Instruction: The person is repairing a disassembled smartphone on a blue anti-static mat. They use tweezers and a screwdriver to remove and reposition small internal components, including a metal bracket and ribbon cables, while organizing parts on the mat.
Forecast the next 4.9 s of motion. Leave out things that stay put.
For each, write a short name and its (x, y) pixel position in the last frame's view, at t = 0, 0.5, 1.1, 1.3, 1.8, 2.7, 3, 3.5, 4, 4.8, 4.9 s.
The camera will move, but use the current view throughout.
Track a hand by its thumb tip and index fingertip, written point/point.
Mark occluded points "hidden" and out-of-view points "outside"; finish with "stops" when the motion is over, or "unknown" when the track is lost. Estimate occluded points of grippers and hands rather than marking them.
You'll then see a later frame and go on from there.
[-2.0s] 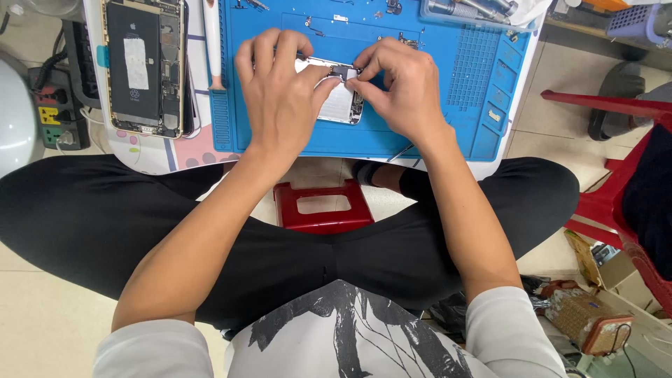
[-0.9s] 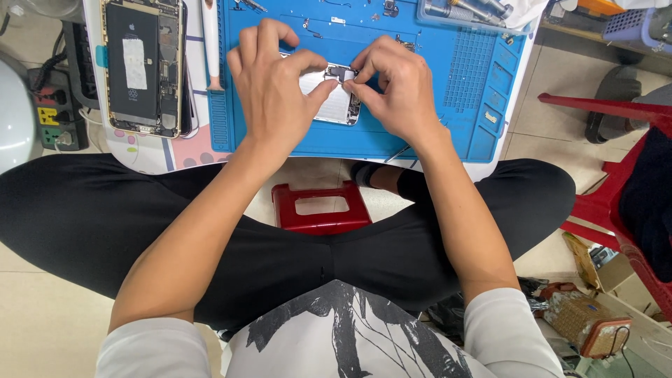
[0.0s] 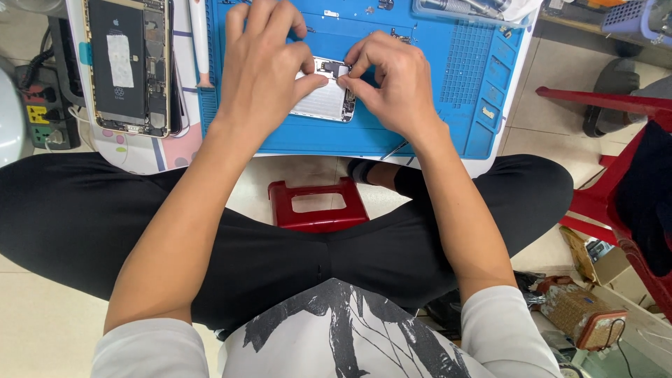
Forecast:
left hand: (330, 78)/(303, 71) (328, 70)/(304, 71) (330, 79)/(317, 72) (332, 82)/(315, 71) (334, 78)/(319, 67) stops
right hand: (340, 78)/(358, 83) (341, 79)/(359, 83) (339, 77)/(357, 83) (339, 79)/(357, 83) (339, 78)/(356, 82) (339, 78)/(357, 82) (340, 77)/(354, 82) (335, 73)/(331, 69) stops

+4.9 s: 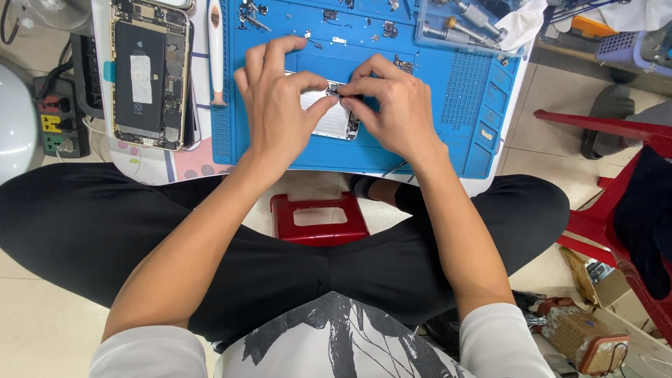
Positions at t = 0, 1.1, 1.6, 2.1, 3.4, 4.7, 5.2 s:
left hand: (337, 99)/(327, 90) (338, 87)/(327, 85) (333, 78)/(333, 90) (320, 126)/(332, 99) (333, 136)/(339, 100) stops
right hand: (345, 96)/(340, 92) (348, 92)/(352, 93) (349, 92)/(348, 95) (346, 92)/(347, 95) (352, 95)/(347, 98) (346, 91)/(327, 85) (340, 100)/(329, 85)

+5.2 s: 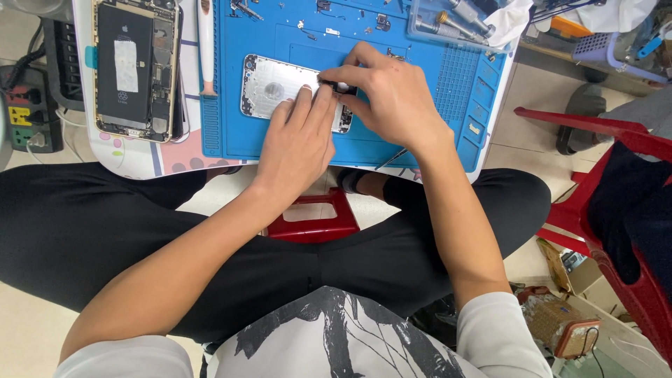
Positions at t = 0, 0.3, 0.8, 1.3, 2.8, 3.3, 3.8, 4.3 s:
curved metal tweezers: (393, 159) (393, 159) (462, 145) (551, 63) (410, 101) (392, 102) (405, 92) (379, 86)
right hand: (335, 92)/(325, 77) (418, 132)/(407, 132) (438, 138)/(439, 132) (501, 62)/(498, 59) (382, 106)/(381, 104) (378, 106)/(376, 103) (389, 94)/(382, 94) (366, 90)/(360, 87)

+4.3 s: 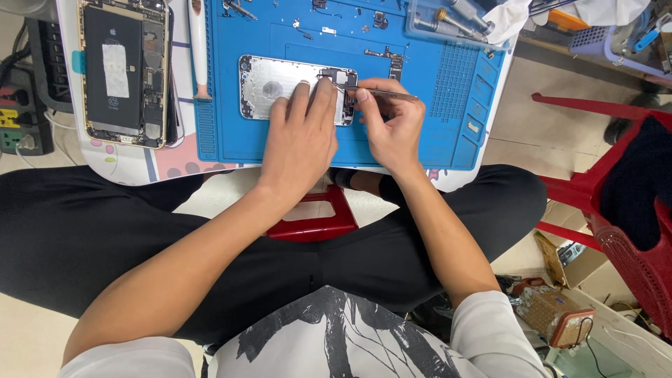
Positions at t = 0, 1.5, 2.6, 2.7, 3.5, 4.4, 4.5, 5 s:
curved metal tweezers: (378, 92) (366, 69) (365, 71) (366, 72) (365, 72) (366, 72) stops
right hand: (364, 91)/(357, 88) (350, 69)/(340, 72) (348, 70)/(341, 74) (348, 70)/(339, 72) (351, 69)/(342, 69) stops

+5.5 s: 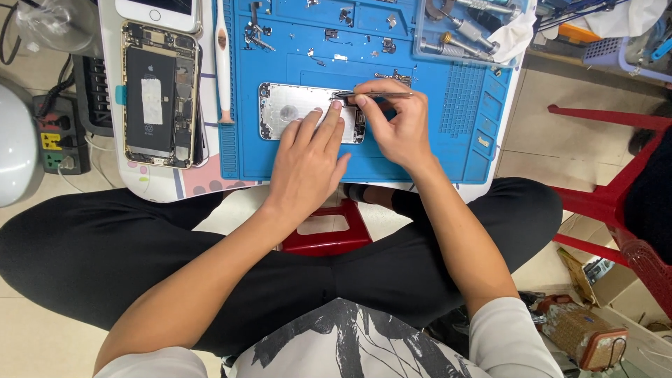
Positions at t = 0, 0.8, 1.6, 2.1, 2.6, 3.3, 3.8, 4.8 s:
curved metal tweezers: (375, 94) (374, 97) (412, 95) (368, 83) (363, 85) (365, 87) (365, 88) (408, 106)
left hand: (348, 152)/(341, 121) (333, 118)/(332, 96) (333, 116)/(331, 92) (334, 101)/(332, 95) (334, 101)/(333, 90) (319, 120)/(313, 111) (306, 103)/(316, 111) (345, 103)/(351, 108)
right hand: (362, 93)/(353, 92) (364, 93)/(354, 93) (398, 84)/(387, 79) (349, 102)/(356, 104) (350, 96)/(353, 103) (347, 97)/(354, 105) (351, 98)/(352, 108) (404, 94)/(397, 111)

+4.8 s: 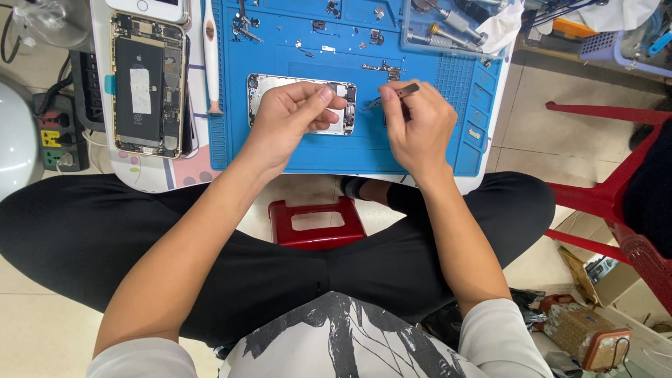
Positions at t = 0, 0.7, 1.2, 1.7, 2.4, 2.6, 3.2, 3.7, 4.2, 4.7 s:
curved metal tweezers: (393, 94) (418, 108) (422, 134) (400, 143) (395, 138) (398, 138) (394, 139) (398, 122) (366, 86) (360, 84)
left hand: (329, 92)/(336, 97) (337, 103)/(331, 90) (338, 106)/(336, 85) (340, 108)/(342, 88) (341, 112)/(345, 94) (344, 113)/(348, 97) (348, 118)/(345, 93) (347, 113)/(338, 79) (329, 126)/(320, 108) (331, 128)/(321, 105)
right hand: (387, 82)/(382, 100) (394, 103)/(394, 97) (395, 123)/(399, 123) (371, 128)/(375, 133) (366, 122)/(368, 128) (368, 122)/(370, 128) (367, 122)/(367, 127) (369, 113)/(372, 119) (351, 83)/(342, 84) (346, 83)/(336, 83)

